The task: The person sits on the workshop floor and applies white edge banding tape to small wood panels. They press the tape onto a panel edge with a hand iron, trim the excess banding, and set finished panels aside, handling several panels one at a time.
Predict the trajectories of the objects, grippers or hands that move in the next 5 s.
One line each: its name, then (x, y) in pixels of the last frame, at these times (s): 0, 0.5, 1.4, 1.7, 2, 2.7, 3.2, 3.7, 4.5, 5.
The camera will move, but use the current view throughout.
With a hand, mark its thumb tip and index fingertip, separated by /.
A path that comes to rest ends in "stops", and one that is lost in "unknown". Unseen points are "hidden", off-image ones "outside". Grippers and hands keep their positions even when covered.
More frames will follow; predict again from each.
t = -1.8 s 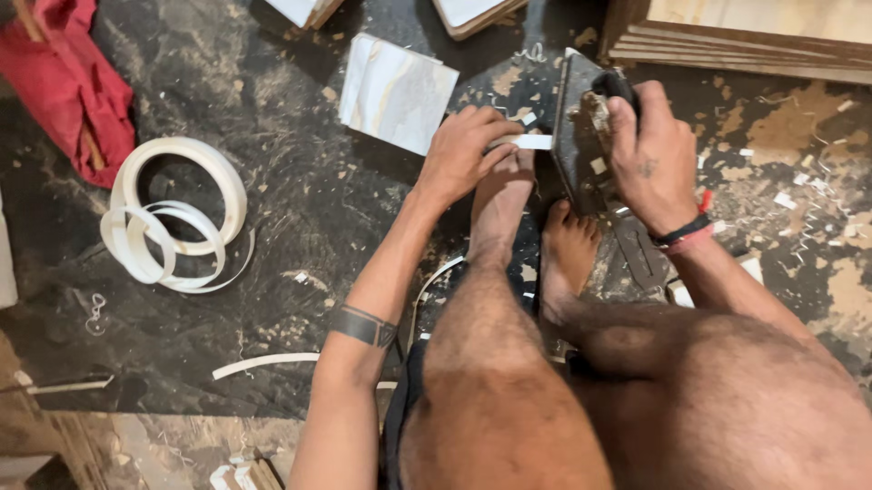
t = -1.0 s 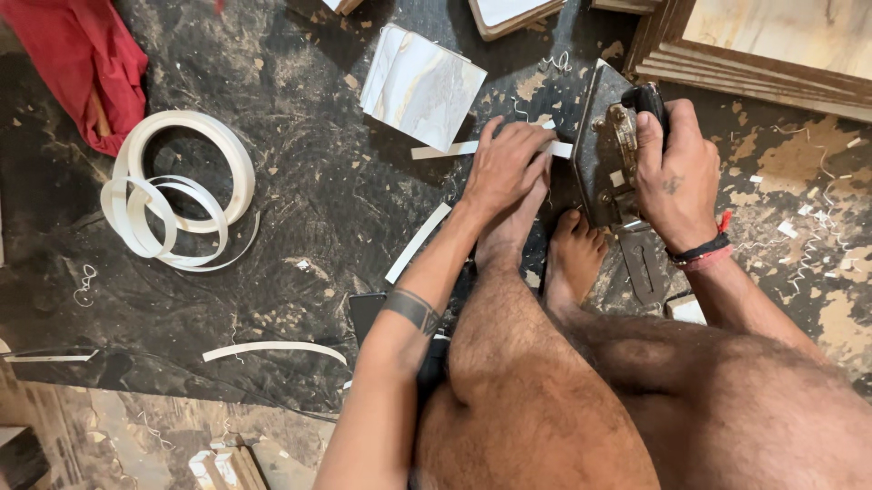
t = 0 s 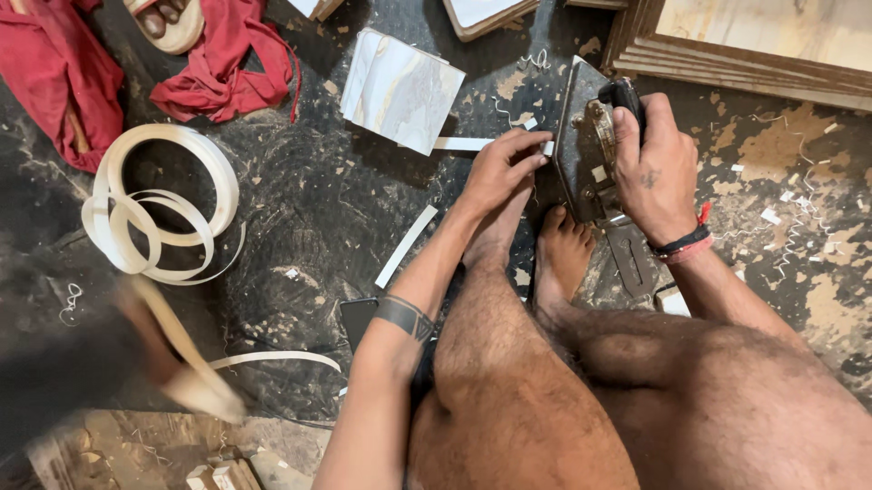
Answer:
hand iron with black handle: (593, 143) (594, 147) (697, 238) (709, 308) (714, 322) (731, 333) stops
small marble-patterned wood panel: (545, 152) (543, 156) (583, 157) (582, 157) (594, 170) (603, 157) (603, 157) (606, 158) (619, 154) (591, 147)
white edge banding strip: (511, 144) (519, 148) (542, 157) (544, 158) (555, 177) (509, 169) (497, 204) (529, 178) (556, 153) (545, 152)
left hand: (544, 161)/(549, 135) (542, 164)/(544, 140) (540, 169)/(541, 145) (530, 172)/(533, 150) (557, 185)/(557, 162) (497, 154)/(502, 143) (473, 240)/(461, 248) (554, 192)/(567, 170) (568, 166)/(572, 144) (569, 163)/(572, 144)
right hand: (622, 109)/(634, 115) (621, 116)/(633, 122) (751, 236)/(739, 244) (739, 317)/(735, 320) (731, 311)/(760, 303) (581, 218)/(608, 170) (570, 228)/(575, 205) (612, 193)/(625, 175) (622, 173)/(628, 154) (582, 110)/(598, 109)

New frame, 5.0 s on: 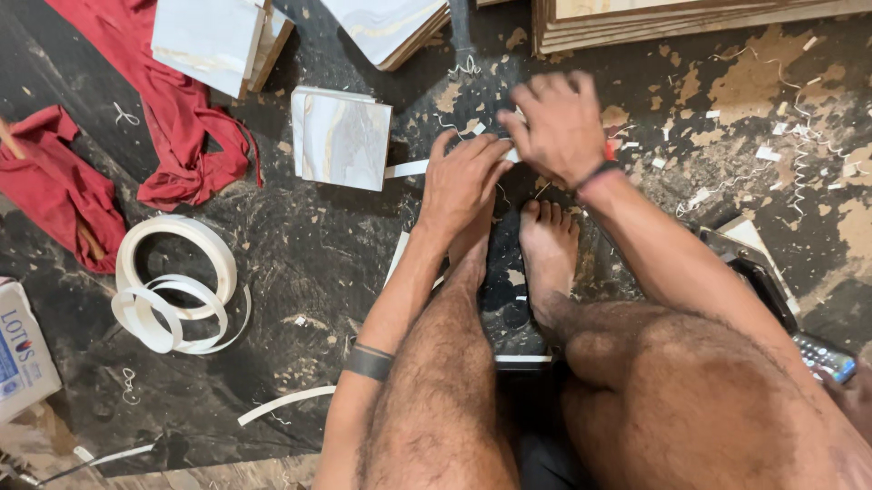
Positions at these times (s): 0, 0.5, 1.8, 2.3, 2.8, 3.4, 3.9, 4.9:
hand iron with black handle: (752, 279) (752, 279) (752, 279) (752, 279) (752, 279) (752, 279) (752, 279) (673, 194)
small marble-patterned wood panel: (518, 147) (503, 141) (553, 143) (546, 142) (555, 144) (555, 144) (552, 150) (546, 141)
white edge banding strip: (484, 158) (481, 151) (500, 152) (499, 150) (500, 151) (501, 150) (498, 157) (500, 149)
right hand: (505, 112)/(525, 104) (486, 109)/(516, 102) (609, 124)/(599, 117) (594, 134)/(584, 131) (600, 139)/(613, 141) (599, 132)/(594, 144) (632, 163)/(624, 165) (725, 167)/(706, 170)

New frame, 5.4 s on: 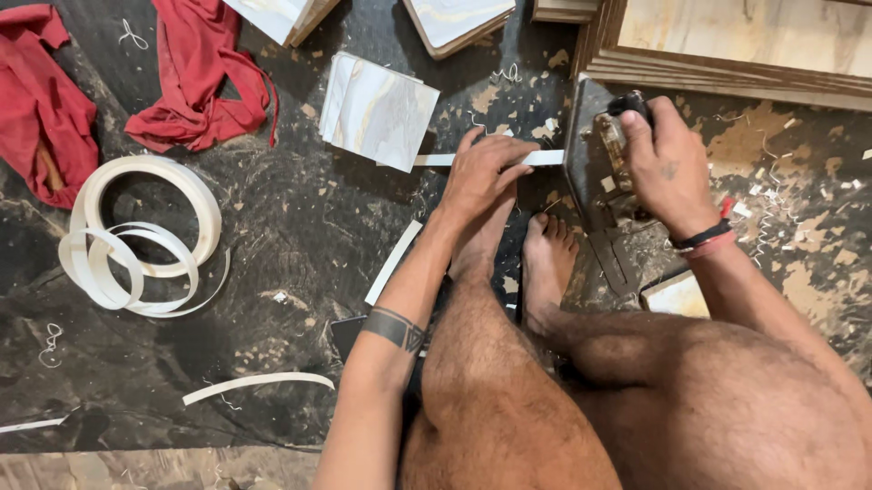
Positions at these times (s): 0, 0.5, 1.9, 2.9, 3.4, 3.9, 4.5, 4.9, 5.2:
hand iron with black handle: (604, 157) (575, 151) (582, 154) (645, 169) (709, 217) (707, 318) (748, 312) stops
small marble-patterned wood panel: (542, 159) (529, 161) hidden (493, 174) (569, 176) (581, 178) (572, 171) (565, 169) (565, 169)
white edge banding strip: (511, 159) (504, 160) (416, 162) (480, 174) (523, 184) (532, 192) (531, 189) (527, 175) (526, 176)
left hand: (529, 171)/(534, 147) (527, 170)/(530, 147) (475, 176)/(471, 159) (494, 188)/(493, 165) (530, 196)/(537, 160) (540, 202)/(552, 161) (536, 206)/(545, 170) (530, 191)/(535, 166) (528, 187)/(530, 165)
right hand: (630, 112)/(641, 121) (591, 113)/(609, 123) (524, 135)/(537, 116) (555, 175)/(554, 164) (702, 196)/(709, 196) (703, 301)/(737, 290) (599, 192)/(611, 176) (598, 186)/(604, 168) (596, 188)/(602, 169)

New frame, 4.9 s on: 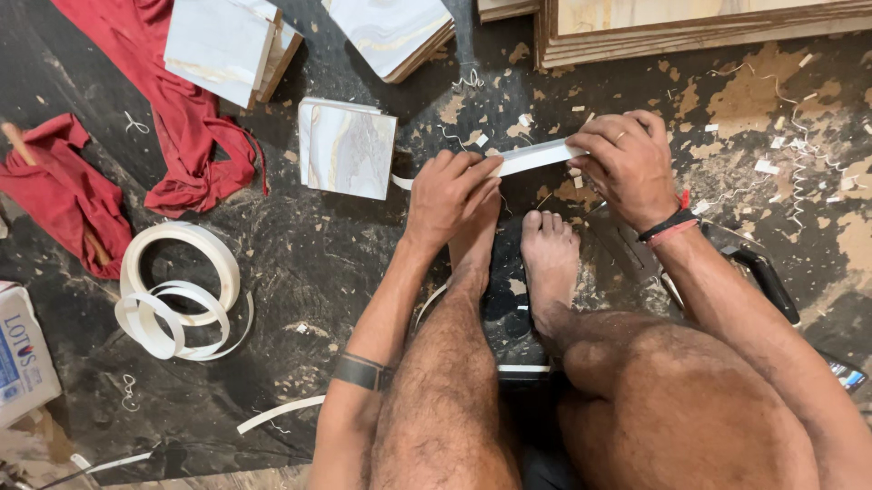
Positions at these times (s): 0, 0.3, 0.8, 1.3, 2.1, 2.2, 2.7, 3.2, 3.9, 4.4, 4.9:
small marble-patterned wood panel: (531, 154) (531, 153) (541, 149) (516, 156) (531, 153) (539, 151) (524, 161) (543, 153) (543, 153) (535, 153) (499, 167)
right hand: (572, 164)/(573, 144) (571, 166)/(572, 145) (570, 161)/(574, 138) (498, 118)/(524, 125) (522, 91)/(549, 105) (466, 116)/(496, 117) (498, 103)/(526, 116) (598, 58)/(568, 105) (602, 143)/(612, 142) (594, 110)/(610, 119) (502, 123)/(529, 118)

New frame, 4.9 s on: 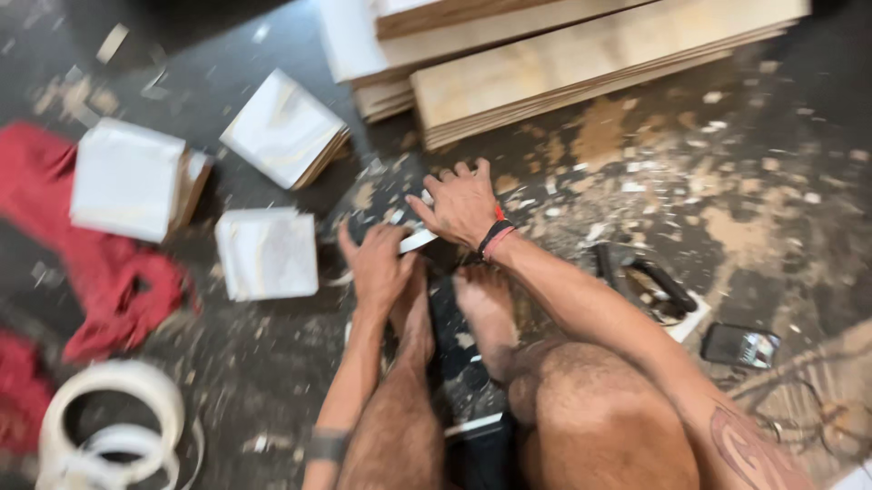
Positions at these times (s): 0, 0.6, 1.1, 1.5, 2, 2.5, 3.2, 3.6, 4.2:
hand iron with black handle: (647, 286) (647, 286) (647, 286) (647, 286) (647, 286) (610, 289) (492, 219) (460, 223) (418, 235)
small marble-patterned wood panel: (420, 237) (425, 229) (461, 229) (450, 238) (442, 236) (443, 235) (439, 226) (434, 230) (409, 239)
white edge banding strip: (409, 242) (410, 240) (416, 240) (415, 241) (400, 247) (400, 247) (399, 241) (393, 244) (391, 242)
left hand: (414, 254)/(407, 234) (418, 246)/(410, 226) (457, 241)/(455, 220) (436, 248)/(438, 231) (434, 246)/(431, 228) (437, 243)/(433, 228) (431, 234)/(428, 218) (431, 236)/(428, 220) (400, 244)/(394, 233)
right hand: (412, 202)/(434, 192) (434, 238)/(429, 207) (477, 228)/(472, 210) (457, 239)/(456, 222) (612, 251)/(620, 258) (626, 261)/(629, 260) (533, 157)/(511, 180) (490, 169)/(489, 179) (436, 181)/(456, 181)

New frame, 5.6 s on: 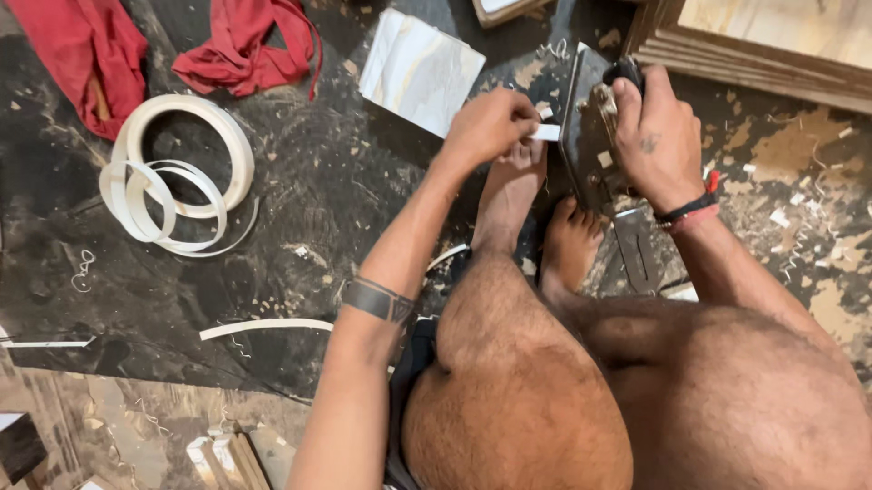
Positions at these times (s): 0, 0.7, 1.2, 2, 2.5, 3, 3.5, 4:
hand iron with black handle: (597, 129) (600, 128) (602, 124) (647, 107) (679, 140) (733, 237) (750, 308) (781, 290)
small marble-patterned wood panel: (542, 137) hidden hidden (554, 139) (587, 139) (602, 135) stops
white edge banding strip: (534, 131) (458, 219) hidden hidden hidden hidden hidden hidden
left hand: (532, 126)/(534, 127) (438, 202)/(444, 196) (503, 158)/(512, 138) (542, 143)/(554, 127) (540, 136)/(556, 125) (564, 148)/(573, 99) (568, 141)/(567, 124) (568, 145)/(570, 125)
right hand: (622, 82)/(632, 91) (619, 82)/(631, 84) (609, 85)/(622, 94) (647, 85)/(649, 88) (735, 101)/(693, 118) (757, 225)/(744, 244) (764, 270)/(773, 276) (660, 69)/(610, 74)

